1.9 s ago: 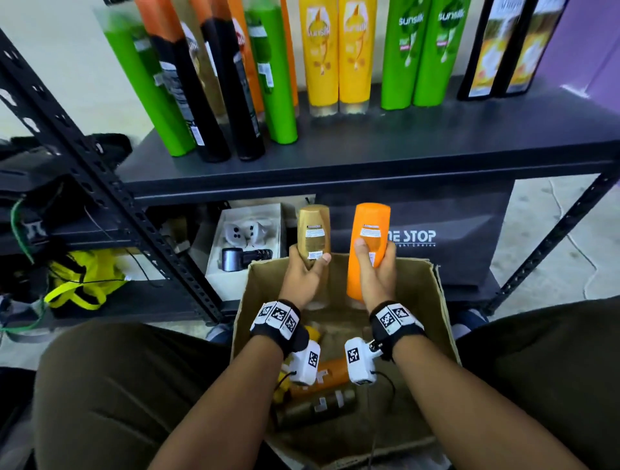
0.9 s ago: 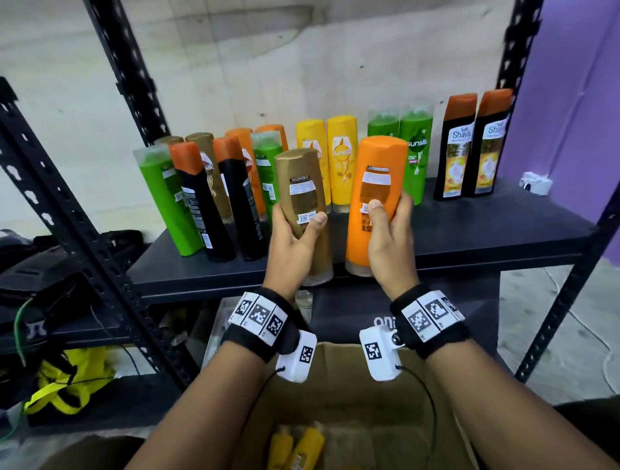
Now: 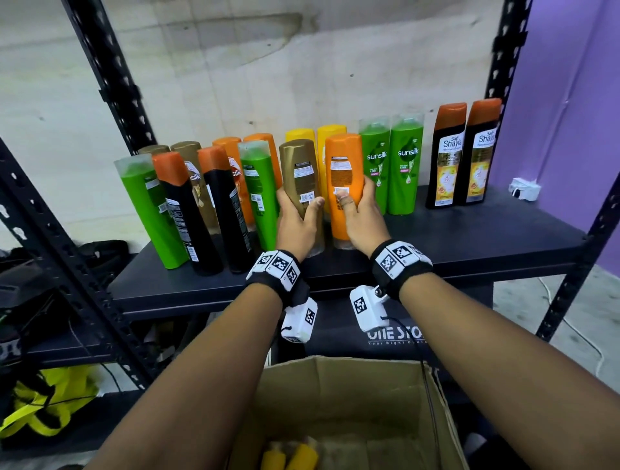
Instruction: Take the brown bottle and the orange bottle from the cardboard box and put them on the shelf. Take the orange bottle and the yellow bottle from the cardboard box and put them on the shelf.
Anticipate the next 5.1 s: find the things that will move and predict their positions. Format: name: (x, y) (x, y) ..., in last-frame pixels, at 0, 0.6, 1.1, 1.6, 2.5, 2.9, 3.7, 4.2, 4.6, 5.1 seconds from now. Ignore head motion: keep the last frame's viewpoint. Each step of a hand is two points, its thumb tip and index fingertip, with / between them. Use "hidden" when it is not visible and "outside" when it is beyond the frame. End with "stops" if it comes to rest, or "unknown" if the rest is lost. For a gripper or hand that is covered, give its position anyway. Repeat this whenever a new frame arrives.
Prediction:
yellow bottle: (302, 458) (302, 458) (302, 458) (302, 458) (302, 458) (302, 458) (302, 458) (282, 441) stops
left hand: (317, 197)/(293, 185) (315, 191)/(283, 181) (315, 188)/(284, 180) (312, 228)/(290, 203) (314, 246)/(306, 234) (303, 279)/(303, 283) (291, 456)/(277, 461) outside outside outside
right hand: (342, 189)/(359, 174) (336, 186)/(352, 169) (336, 187)/(351, 172) (339, 215)/(358, 190) (341, 243)/(342, 230) (340, 279)/(335, 280) (332, 440)/(332, 453) (311, 469)/outside outside/(284, 459) outside/(295, 460)

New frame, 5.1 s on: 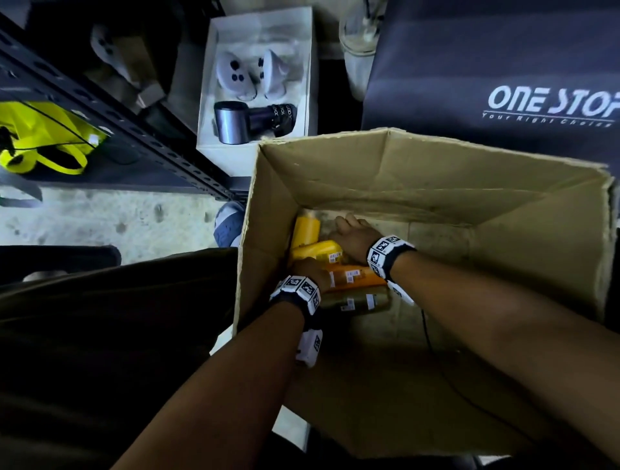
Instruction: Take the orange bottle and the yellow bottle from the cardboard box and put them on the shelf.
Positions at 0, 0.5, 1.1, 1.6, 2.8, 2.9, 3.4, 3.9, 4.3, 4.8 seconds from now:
orange bottle: (347, 277) (358, 274) (358, 250) (383, 235) (363, 249) (361, 247) (375, 222) (446, 160) hidden hidden
yellow bottle: (320, 253) (371, 229) (427, 244) (460, 248) (508, 421) outside hidden hidden hidden hidden
left hand: (333, 274)/(319, 270) (339, 279)/(334, 265) (354, 245)/(337, 227) (398, 238)/(383, 224) (381, 225)/(370, 230) (380, 222)/(370, 226) (408, 188)/(391, 189) (557, 95)/(497, 72) unknown
right hand: (345, 252)/(331, 230) (374, 249)/(376, 224) (392, 241)/(409, 221) (400, 241)/(423, 223) (408, 232)/(408, 241) (410, 229)/(408, 240) (434, 202)/(419, 203) outside/(564, 109) unknown

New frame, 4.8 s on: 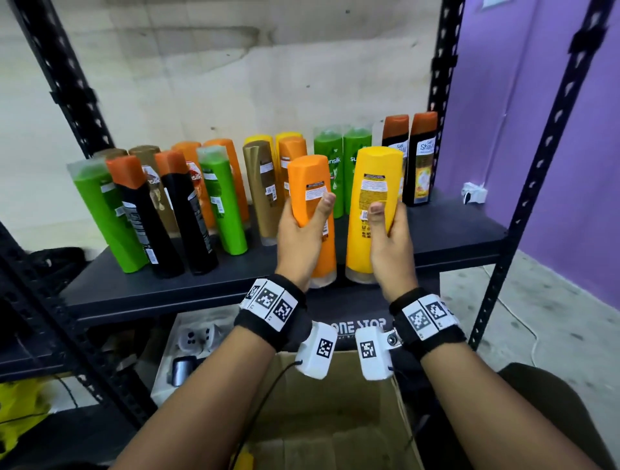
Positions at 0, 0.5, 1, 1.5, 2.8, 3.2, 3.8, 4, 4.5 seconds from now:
orange bottle: (313, 220) (317, 206) (326, 205) (326, 205) (332, 183) stops
yellow bottle: (373, 215) (378, 201) (377, 201) (376, 201) (365, 179) stops
left hand: (329, 194)/(317, 189) (330, 181)/(316, 174) (339, 194)/(315, 187) (340, 231)/(314, 202) (342, 208)/(320, 192) (341, 207)/(320, 192) (340, 220)/(325, 203) (340, 220)/(328, 209) (331, 231)/(327, 237)
right hand: (377, 200)/(377, 190) (381, 188)/(381, 180) (379, 200)/(389, 191) (369, 228)/(391, 197) (359, 205)/(378, 183) (355, 204)/(377, 183) (365, 212)/(382, 191) (365, 212)/(379, 195) (366, 234)/(365, 238)

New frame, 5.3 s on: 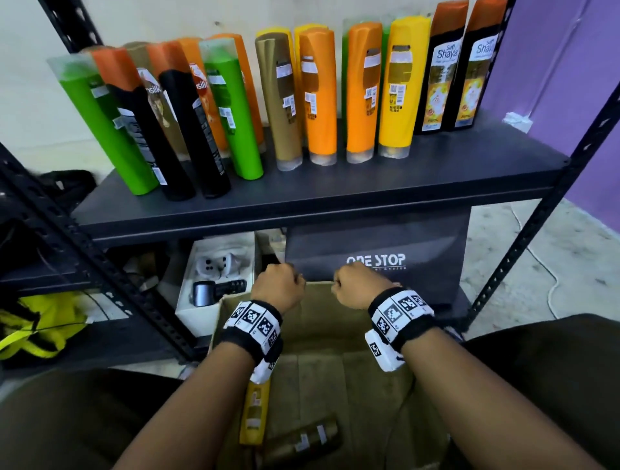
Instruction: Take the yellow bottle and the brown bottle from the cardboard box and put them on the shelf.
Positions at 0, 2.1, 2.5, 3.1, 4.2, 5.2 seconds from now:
yellow bottle: (255, 409) hidden (273, 363) (289, 358) (292, 362) (290, 380)
brown bottle: (300, 442) (302, 410) (307, 372) (316, 356) (314, 335) (326, 370)
right hand: (336, 284)/(342, 293) (326, 409)/(330, 394) (319, 367)/(323, 355) (317, 366)/(322, 344) (312, 353)/(319, 346) (321, 359)/(327, 372)

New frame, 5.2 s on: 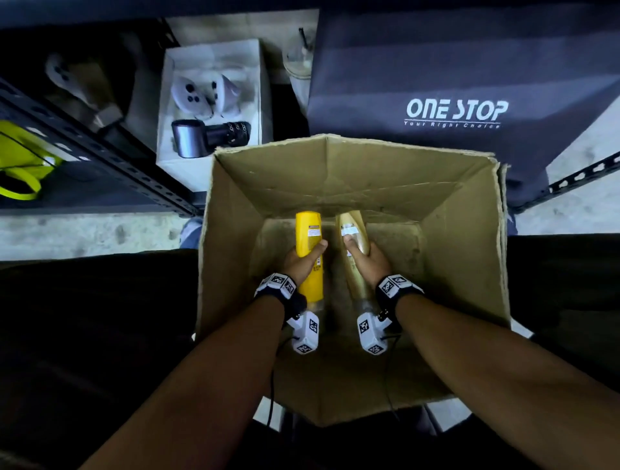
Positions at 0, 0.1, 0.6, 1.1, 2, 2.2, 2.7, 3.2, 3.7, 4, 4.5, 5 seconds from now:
yellow bottle: (309, 260) (309, 258) (312, 247) (315, 213) outside hidden hidden hidden hidden hidden hidden hidden
brown bottle: (356, 258) (354, 254) (361, 238) (387, 210) outside hidden hidden hidden hidden hidden hidden hidden
left hand: (327, 241)/(322, 253) (328, 241)/(322, 250) (334, 230)/(328, 242) (342, 193)/(334, 197) outside unknown
right hand: (346, 235)/(349, 246) (345, 232)/(350, 244) (355, 213)/(358, 223) (386, 176)/(378, 187) outside unknown

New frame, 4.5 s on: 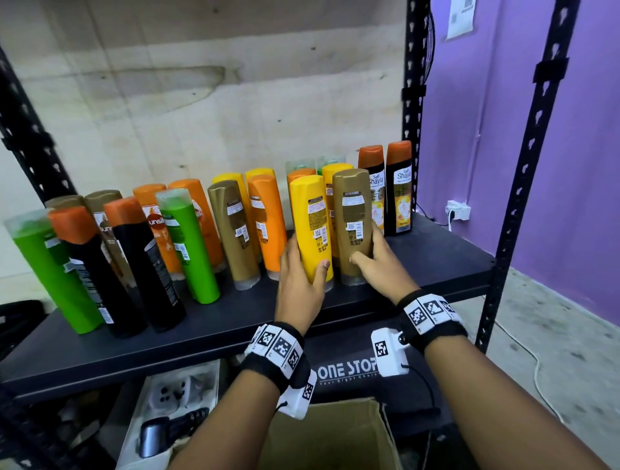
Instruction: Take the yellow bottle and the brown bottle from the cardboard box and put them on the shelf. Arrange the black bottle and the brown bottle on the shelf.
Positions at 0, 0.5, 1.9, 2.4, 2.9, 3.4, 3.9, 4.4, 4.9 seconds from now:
black bottle with orange cap: (98, 272) (98, 272) (98, 272) (98, 272) (98, 272) (98, 272) (101, 271) (88, 285) (83, 285)
left hand: (325, 259)/(300, 230) (331, 251)/(296, 225) (313, 265)/(298, 250) (236, 276)/(231, 287) (127, 296)/(124, 311) (100, 286)/(59, 266) (126, 299)/(79, 272) (116, 309)/(72, 282) (102, 270)/(60, 253)
right hand: (351, 256)/(360, 215) (341, 239)/(349, 209) (359, 252)/(357, 243) (289, 255)/(293, 263) (192, 274)/(197, 285) (139, 280)/(158, 247) (136, 289)/(162, 248) (143, 293)/(169, 247) (130, 269)/(161, 239)

